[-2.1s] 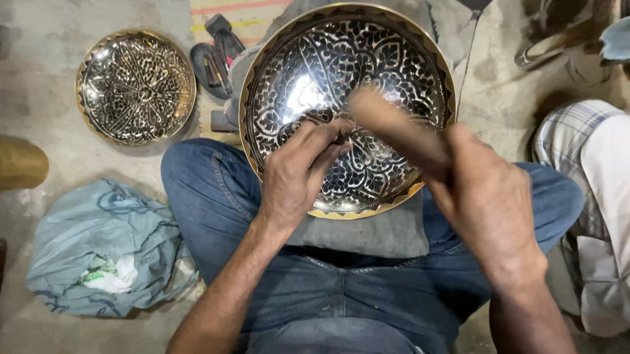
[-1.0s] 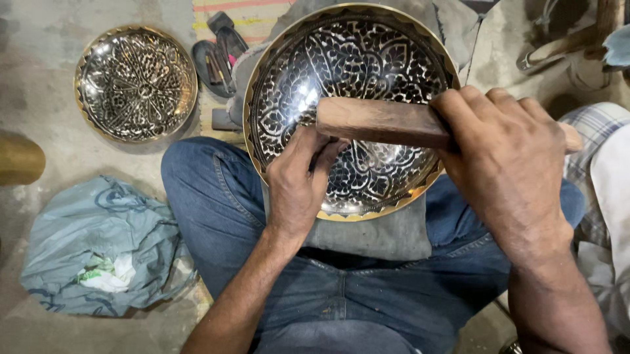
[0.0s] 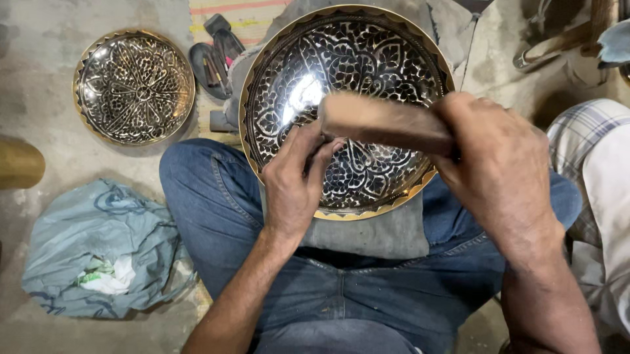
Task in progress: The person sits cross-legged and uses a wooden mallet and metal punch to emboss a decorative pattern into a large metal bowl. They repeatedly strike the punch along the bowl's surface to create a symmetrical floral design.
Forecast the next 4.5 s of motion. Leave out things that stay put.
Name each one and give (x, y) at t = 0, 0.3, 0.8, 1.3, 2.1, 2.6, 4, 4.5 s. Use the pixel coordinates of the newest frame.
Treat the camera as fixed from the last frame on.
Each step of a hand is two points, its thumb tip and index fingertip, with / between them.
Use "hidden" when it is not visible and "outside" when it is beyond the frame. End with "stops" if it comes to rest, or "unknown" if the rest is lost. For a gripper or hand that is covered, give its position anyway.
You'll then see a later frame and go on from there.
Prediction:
wooden mallet: (404, 126) (400, 117) (404, 104) (410, 135) (399, 111) (388, 114) (393, 107) (403, 144)
left hand: (331, 146)/(326, 123) (333, 146)/(325, 123) (332, 144)/(325, 122) (328, 148)/(322, 122) (326, 147)/(322, 124) (322, 148)/(316, 124) (319, 150)/(316, 128) (320, 154)/(318, 130)
right hand: (423, 131)/(442, 116) (416, 140)/(438, 116) (424, 136)/(448, 108) (433, 138)/(442, 120) (423, 143)/(444, 119) (416, 149)/(439, 122) (413, 147)/(434, 115) (421, 145)/(439, 135)

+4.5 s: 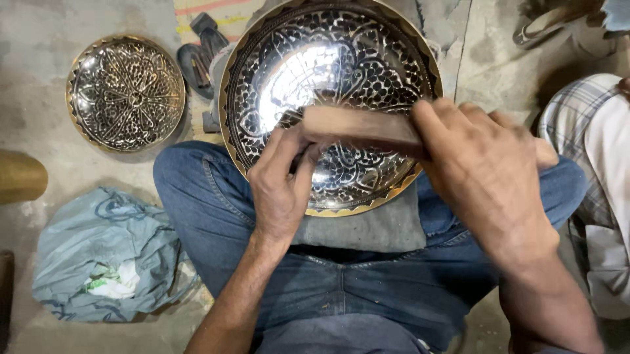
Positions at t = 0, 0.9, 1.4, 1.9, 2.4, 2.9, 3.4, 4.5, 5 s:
wooden mallet: (399, 134) (398, 137) (398, 144) (389, 133) (386, 128) (395, 149) (396, 161) (416, 155) (415, 157)
small metal punch: hidden hidden hidden (315, 145) (317, 142) hidden hidden (335, 155) (332, 153)
left hand: (315, 149)/(311, 125) (319, 148)/(314, 128) (317, 153)/(314, 123) (321, 154)/(316, 126) (322, 156)/(320, 133) (321, 156)/(317, 131) (324, 162)/(323, 136) (341, 168)/(335, 145) (338, 166)/(332, 145)
right hand: (418, 134)/(435, 122) (430, 142)/(435, 122) (412, 154)/(427, 129) (412, 150)/(430, 131) (408, 157)/(432, 139) (422, 171)/(425, 134) (431, 177)/(442, 153) (446, 175)/(457, 149) (446, 175)/(453, 144)

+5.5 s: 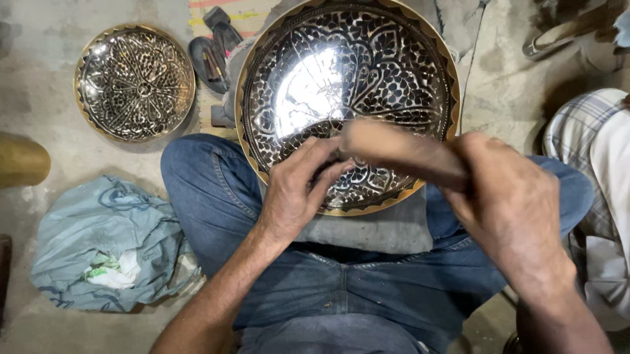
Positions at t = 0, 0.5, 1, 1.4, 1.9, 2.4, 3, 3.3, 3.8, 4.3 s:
wooden mallet: (415, 154) (415, 148) (416, 145) (416, 164) (420, 147) (411, 159) (415, 165) (416, 145) (418, 144) (519, 111)
right hand: (440, 171)/(459, 153) (444, 179)/(460, 150) (437, 181)/(456, 150) (440, 173)/(456, 160) (440, 181)/(461, 153) (439, 186)/(459, 160) (437, 179)/(457, 158) (441, 186)/(461, 160) (437, 185)/(461, 157) (466, 140)/(512, 104)

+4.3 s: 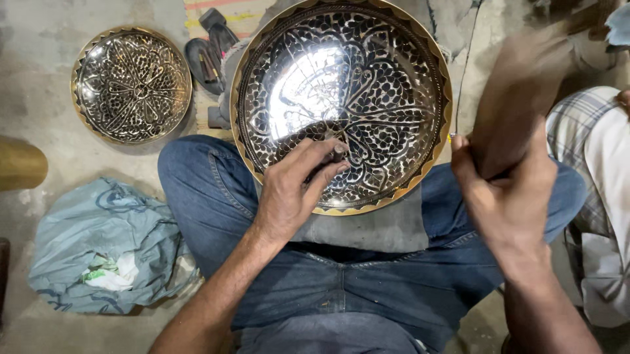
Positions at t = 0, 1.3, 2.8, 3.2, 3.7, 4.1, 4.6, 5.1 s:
wooden mallet: (512, 108) (403, 175) (410, 169) (443, 124) (442, 97) (432, 99) (441, 119) (424, 149)
small metal punch: (338, 151) (334, 155) (331, 151) (326, 142) (345, 138) (350, 133) (358, 138) (359, 143)
large black and brass engraved bowl: (341, 105) (341, 105) (341, 105) (335, 104) (326, 102) stops
left hand: (340, 169)/(336, 141) (336, 166)/(341, 139) (336, 161)/(341, 139) (332, 156)/(333, 131) (353, 156)/(351, 133) (353, 152)/(354, 128) (358, 157)/(363, 133) (359, 160)/(362, 132)
right hand: (460, 138)/(505, 102) (433, 196)/(449, 173) (439, 197)/(453, 167) (418, 161)/(451, 127) (427, 126)/(448, 95) (420, 129)/(444, 95) (453, 162)/(474, 111) (446, 182)/(449, 137)

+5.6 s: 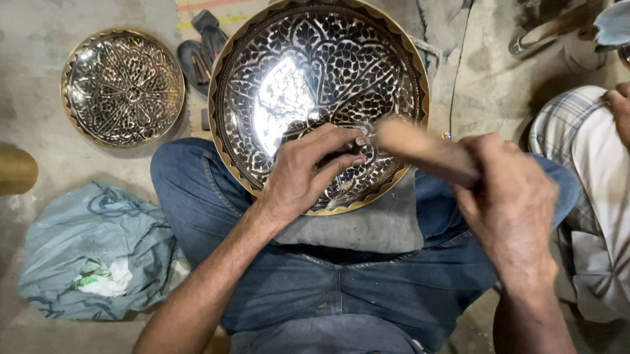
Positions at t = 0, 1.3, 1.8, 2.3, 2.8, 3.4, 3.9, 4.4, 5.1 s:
wooden mallet: (433, 154) (449, 147) (405, 158) (421, 155) (427, 150) (425, 152) (416, 149) (415, 155) (413, 154)
small metal punch: (357, 144) (359, 146) (347, 152) (361, 147) (363, 146) (346, 135) (351, 143) stops
right hand: (455, 166)/(468, 142) (431, 176)/(461, 163) (429, 188)/(439, 160) (431, 181)/(448, 152) (430, 183)/(449, 154) (439, 181)/(456, 153) (443, 177)/(450, 145) (438, 175)/(449, 150) (436, 176)/(450, 151)

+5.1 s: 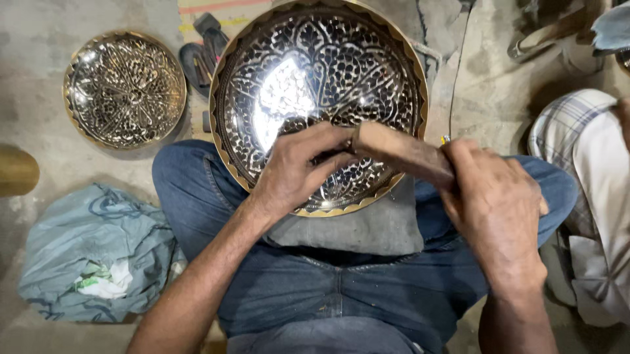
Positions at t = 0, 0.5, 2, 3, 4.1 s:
wooden mallet: (413, 156) (412, 158) (439, 146) (412, 161) (430, 141)
right hand: (436, 179)/(451, 154) (435, 181)/(447, 156) (441, 171)/(464, 142) (441, 183)/(449, 162) (436, 179)/(442, 155)

